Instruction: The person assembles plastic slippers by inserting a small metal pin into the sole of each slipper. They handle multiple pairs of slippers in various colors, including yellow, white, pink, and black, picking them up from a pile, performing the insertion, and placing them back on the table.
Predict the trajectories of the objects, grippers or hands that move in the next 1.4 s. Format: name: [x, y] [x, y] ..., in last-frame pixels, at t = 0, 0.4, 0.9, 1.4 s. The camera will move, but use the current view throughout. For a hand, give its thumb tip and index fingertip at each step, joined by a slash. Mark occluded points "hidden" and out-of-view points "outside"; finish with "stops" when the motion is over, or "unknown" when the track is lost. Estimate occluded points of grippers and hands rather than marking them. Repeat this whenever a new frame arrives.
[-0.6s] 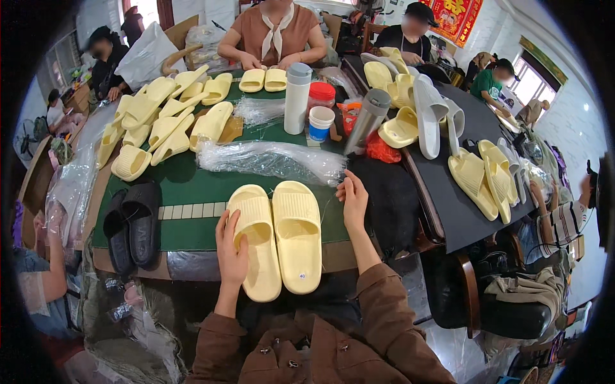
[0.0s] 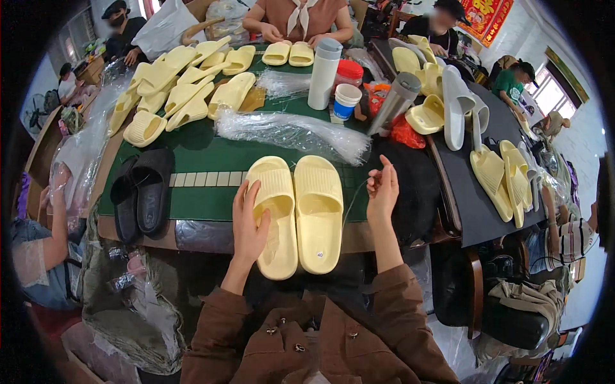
thin clear plastic tag fastener: [355, 197] [349, 191] [339, 214] [320, 253]
left hand: [264, 212]/[257, 183] [295, 230]/[304, 208] [244, 221]/[253, 201] [298, 241]/[306, 233]
right hand: [389, 165]/[381, 156] [373, 170]/[366, 152] [388, 194]/[381, 184] [324, 224]/[313, 223]

